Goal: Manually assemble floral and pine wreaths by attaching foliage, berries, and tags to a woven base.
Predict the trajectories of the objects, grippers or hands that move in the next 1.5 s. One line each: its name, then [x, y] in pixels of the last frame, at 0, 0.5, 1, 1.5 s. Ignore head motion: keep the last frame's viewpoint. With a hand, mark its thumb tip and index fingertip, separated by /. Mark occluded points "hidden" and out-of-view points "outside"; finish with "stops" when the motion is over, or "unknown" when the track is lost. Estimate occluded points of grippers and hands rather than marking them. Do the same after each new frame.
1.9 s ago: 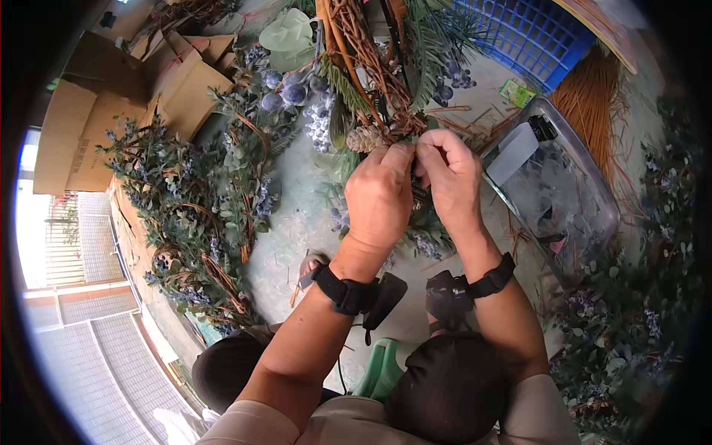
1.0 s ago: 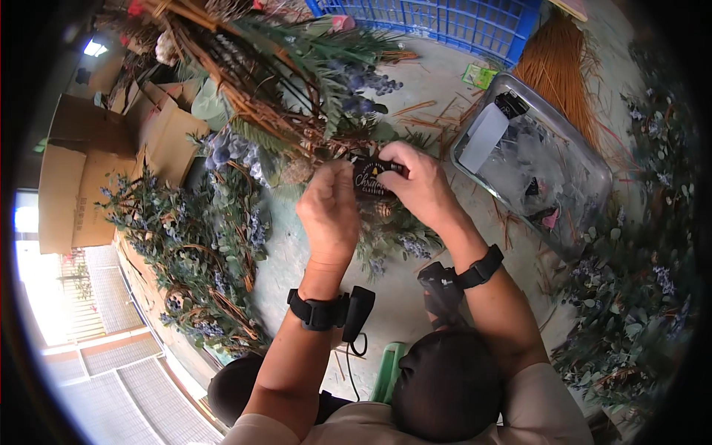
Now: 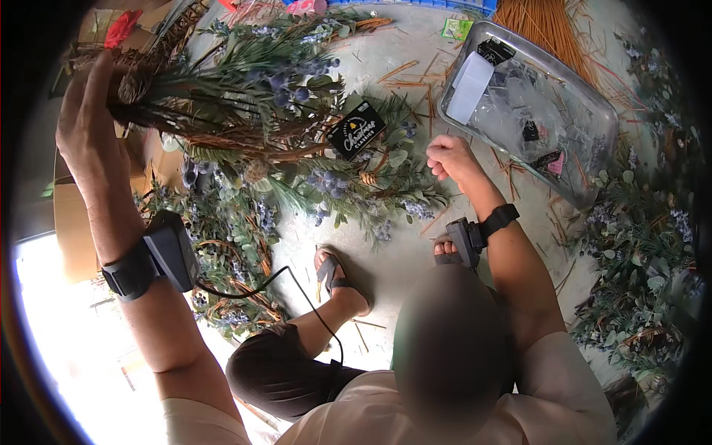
teardrop pine and berry wreath: [284, 128] [273, 209] [271, 205] [338, 177]
black Christmas tag: [356, 130] [294, 242] [313, 243] hidden
left hand: [94, 100]/[103, 56] [98, 280]/[108, 281] [109, 292]/[120, 291] [115, 259]/[114, 226]
right hand: [425, 149]/[426, 155] [421, 147]/[420, 153] [351, 224]/[349, 213] [179, 241]/[176, 215]

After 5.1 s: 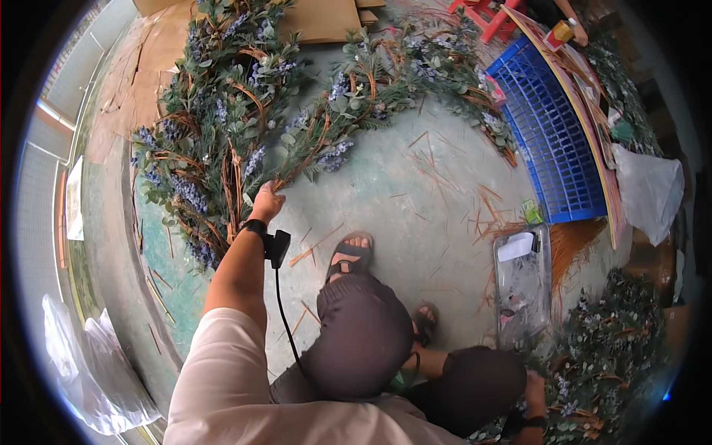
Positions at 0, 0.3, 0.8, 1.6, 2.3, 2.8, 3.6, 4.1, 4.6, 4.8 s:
teardrop pine and berry wreath: [345, 109] [332, 117] [354, 123] [396, 171] [397, 58] [434, 186] [537, 249] [491, 204] stops
black Christmas tag: [511, 321] [511, 321] [511, 321] [511, 321] [511, 321] [511, 321] [515, 318] [458, 286] [417, 281] [414, 283]
left hand: [278, 198]/[272, 188] [290, 194]/[273, 177] [339, 215]/[325, 214] [362, 105]/[333, 87] unknown
right hand: [525, 373]/[522, 370] [526, 368]/[524, 364] [502, 354]/[500, 347] [466, 358]/[462, 356] [434, 364]/[431, 365] [474, 340]/[471, 340] [499, 322]/[507, 321] [483, 309]/[481, 308] [482, 315]/[481, 316] [484, 320]/[482, 319]

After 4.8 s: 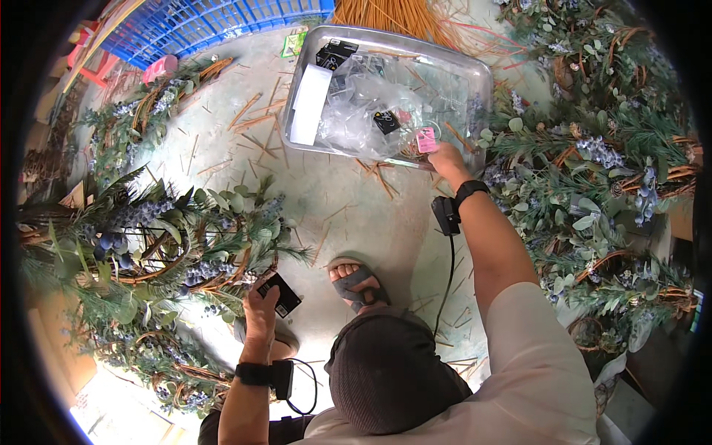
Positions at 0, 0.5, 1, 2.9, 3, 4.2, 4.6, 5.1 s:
black Christmas tag: [278, 295] [286, 301] [270, 309] [220, 398] [220, 398] [229, 414] [250, 421] [280, 430]
thin tag string: hidden hidden [467, 169] [266, 423] [267, 424] [236, 413] [225, 423] [226, 407]
left hand: [277, 288]/[276, 282] [282, 293]/[281, 295] [263, 306]/[264, 300] [215, 387]/[217, 387] [216, 389]/[218, 385] [210, 404]/[218, 399] [222, 407]/[231, 403] [227, 408]/[226, 406]
right hand: [432, 154]/[432, 153] [425, 155]/[429, 154] [468, 186]/[464, 184] [289, 434]/[296, 434] [288, 434]/[295, 434] [263, 424]/[257, 425] [239, 444]/[233, 440] [227, 410]/[236, 412]

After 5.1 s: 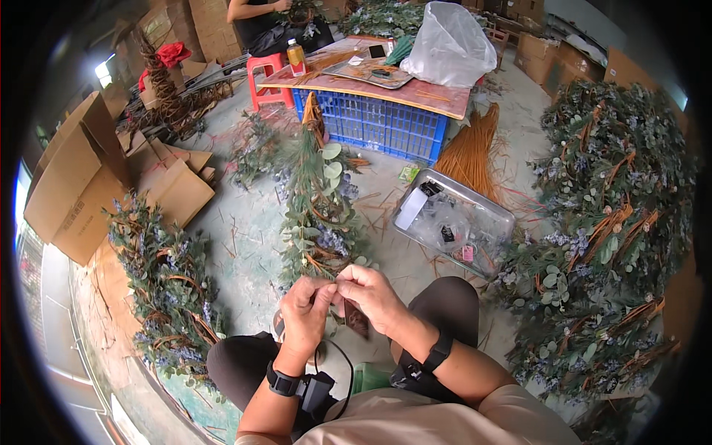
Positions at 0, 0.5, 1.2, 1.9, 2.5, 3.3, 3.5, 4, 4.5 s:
teardrop pine and berry wreath: [319, 200] [319, 200] [319, 200] [311, 195] [316, 192] stops
black Christmas tag: [356, 319] [363, 322] hidden hidden hidden [324, 232] [324, 230] [327, 235] [333, 235]
left hand: [332, 289]/[331, 288] [319, 279]/[317, 284] [315, 242]/[315, 234] [307, 222]/[302, 201] [314, 222]/[303, 196] [313, 230]/[311, 205] [316, 229]/[315, 203] [330, 230]/[325, 217] [332, 222]/[329, 218]
right hand: [338, 284]/[338, 292] [332, 302]/[336, 310] [372, 231]/[373, 235] [345, 224]/[346, 228] [324, 217]/[328, 220] [328, 216]/[328, 211] [327, 218]/[324, 211] [331, 216]/[332, 215] [331, 219]/[333, 217]

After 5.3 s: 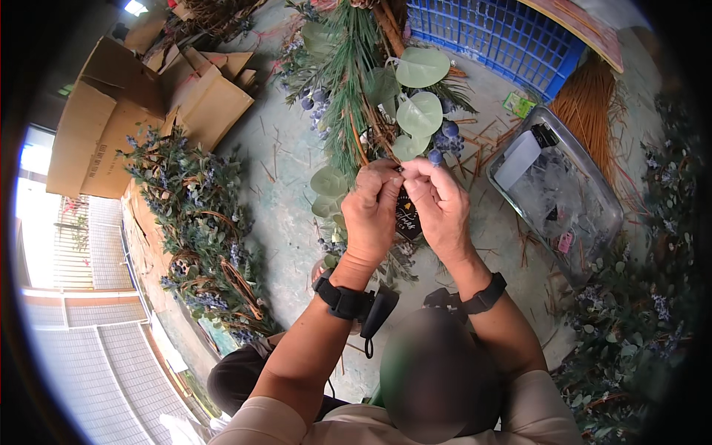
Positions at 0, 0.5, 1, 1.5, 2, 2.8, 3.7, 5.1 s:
black Christmas tag: [407, 215] [400, 213] [401, 217] [395, 221] [394, 225] [390, 226] [394, 214] [397, 221]
left hand: [396, 179]/[394, 174] [397, 179]/[395, 177] [395, 183]/[393, 178] [392, 186]/[393, 182] [389, 191]/[392, 187] [383, 185]/[385, 179] [379, 190]/[382, 187] [378, 196]/[383, 190]
right hand: [408, 183]/[408, 176] [407, 181]/[402, 167] [406, 185]/[403, 171] [402, 183]/[397, 172] [398, 188]/[398, 181] [391, 184]/[393, 180] [404, 194]/[397, 183] unknown

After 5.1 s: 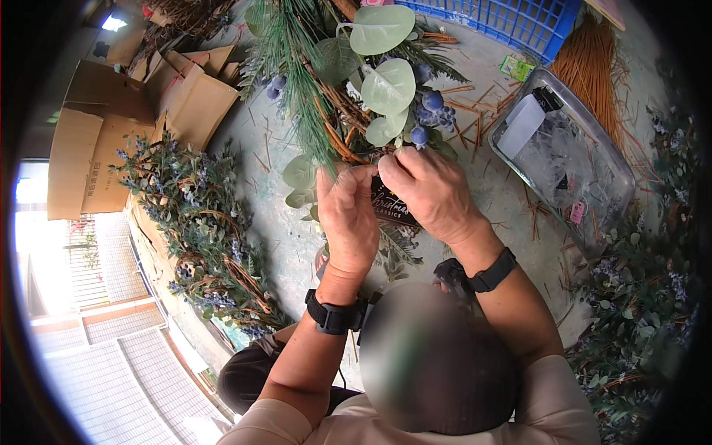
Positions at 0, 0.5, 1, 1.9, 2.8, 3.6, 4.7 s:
teardrop pine and berry wreath: [354, 106] [355, 105] [356, 108] [368, 118] [385, 115] [400, 133] [384, 136]
black Christmas tag: [392, 202] [390, 208] [392, 210] [416, 190] [458, 155] hidden hidden
left hand: [367, 177]/[371, 171] [370, 179]/[370, 178] [372, 182]/[369, 181] [265, 171]/[263, 153] outside outside [287, 148]/[289, 135]

